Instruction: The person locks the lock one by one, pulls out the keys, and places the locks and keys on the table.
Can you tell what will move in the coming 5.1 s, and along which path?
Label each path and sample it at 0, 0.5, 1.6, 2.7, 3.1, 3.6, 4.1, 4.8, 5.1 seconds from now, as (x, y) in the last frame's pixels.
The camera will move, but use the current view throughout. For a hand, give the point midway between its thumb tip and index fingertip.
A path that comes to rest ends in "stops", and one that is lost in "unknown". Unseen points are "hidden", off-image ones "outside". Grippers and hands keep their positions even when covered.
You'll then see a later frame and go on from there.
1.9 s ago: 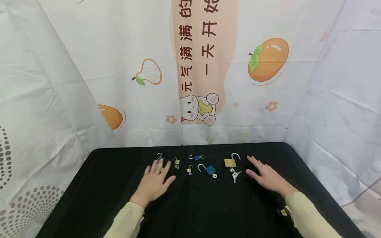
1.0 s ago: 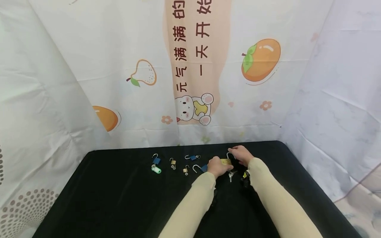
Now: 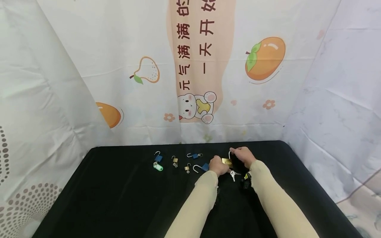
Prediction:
large brass padlock: (227, 161) (229, 165) (202, 160) (204, 157) (205, 161) (209, 163) (219, 151) (222, 157) (223, 158)
bunch of silver keys: (233, 174) (234, 176) hidden (199, 174) (204, 176) (208, 174) (214, 189) (223, 180) (224, 180)
left hand: (229, 166) (233, 171) (209, 160) (209, 157) (210, 163) (216, 177) (218, 198) (230, 187) (233, 181)
right hand: (236, 153) (234, 151) (220, 151) (214, 152) (210, 160) (214, 160) (224, 149) (227, 155) (229, 155)

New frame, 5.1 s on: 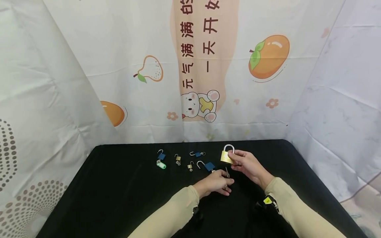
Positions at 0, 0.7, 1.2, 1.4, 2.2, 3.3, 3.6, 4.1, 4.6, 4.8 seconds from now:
bunch of silver keys: (227, 178) (231, 187) stops
large blue padlock: (209, 166) (209, 166) (209, 166) (209, 166) (208, 166) (209, 164) (207, 163) (212, 158) (214, 162) (213, 165)
left hand: (236, 180) (228, 169) (233, 172) (232, 170) (205, 165) (204, 168) (204, 168) (207, 167) (206, 171) (205, 174)
right hand: (232, 154) (233, 156) (236, 159) (236, 159) (216, 162) (211, 173) (211, 174) (215, 163) (217, 166) (217, 171)

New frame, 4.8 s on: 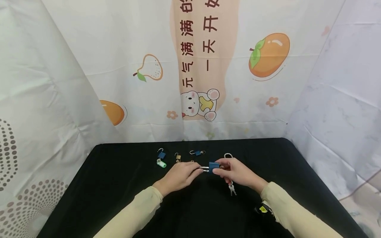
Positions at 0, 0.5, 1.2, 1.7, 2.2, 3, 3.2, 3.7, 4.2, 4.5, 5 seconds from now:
large blue padlock: (213, 167) (213, 168) (213, 167) (210, 163) (206, 155) (191, 146) (192, 148) (188, 149) (185, 168) (184, 170) (185, 173)
silver key: hidden hidden hidden hidden (210, 164) (205, 174) (197, 182) stops
left hand: (205, 173) (205, 171) (207, 171) (204, 164) (210, 157) (195, 148) (195, 151) (191, 153) (186, 171) (185, 175) (187, 172)
right hand: (217, 170) (216, 169) (216, 170) (219, 173) (212, 164) (208, 178) (200, 184) (198, 178) (193, 169) (191, 172) (198, 163)

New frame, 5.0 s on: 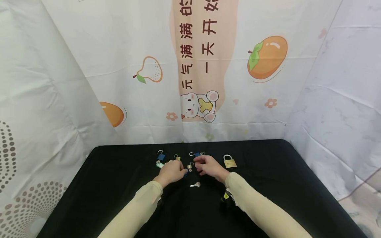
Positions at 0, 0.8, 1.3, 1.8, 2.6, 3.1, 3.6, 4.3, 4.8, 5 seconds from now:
small brass padlock: (189, 167) (193, 166) (195, 162) (200, 163) (207, 163) (208, 161) (206, 159) (209, 152) (205, 152) (205, 151)
left hand: (187, 173) (195, 170) (198, 166) (203, 170) (210, 170) (210, 166) (209, 165) (210, 158) (207, 157) (207, 157)
right hand: (198, 164) (199, 163) (201, 161) (210, 158) (216, 163) (216, 162) (214, 161) (219, 150) (211, 150) (210, 151)

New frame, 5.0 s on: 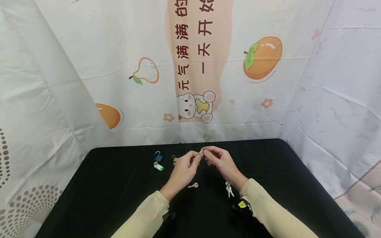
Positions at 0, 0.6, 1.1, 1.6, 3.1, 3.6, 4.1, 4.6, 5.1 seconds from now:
small brass padlock: (202, 152) (208, 147) (212, 152) (212, 155) (209, 156) (208, 157) (209, 158) (206, 161) (204, 162)
tiny silver key: hidden (205, 165) hidden hidden hidden (204, 179) stops
left hand: (204, 158) (208, 169) (210, 182) (208, 186) (209, 165) (212, 164) (213, 165) (210, 167) (194, 158)
right hand: (207, 151) (213, 145) (216, 150) (215, 154) (213, 154) (212, 156) (213, 156) (212, 160) (211, 154)

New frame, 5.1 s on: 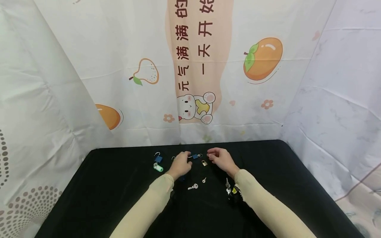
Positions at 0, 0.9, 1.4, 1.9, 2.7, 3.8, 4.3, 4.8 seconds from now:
small blue padlock with key: (195, 157) (194, 157) (194, 157) (192, 155) (199, 156) (203, 162) (205, 171) (205, 170)
left hand: (194, 159) (193, 160) (193, 160) (193, 161) (198, 159) (200, 168) (202, 176) (208, 178)
right hand: (211, 155) (201, 157) (199, 157) (197, 156) (205, 157) (209, 165) (212, 174) (213, 178)

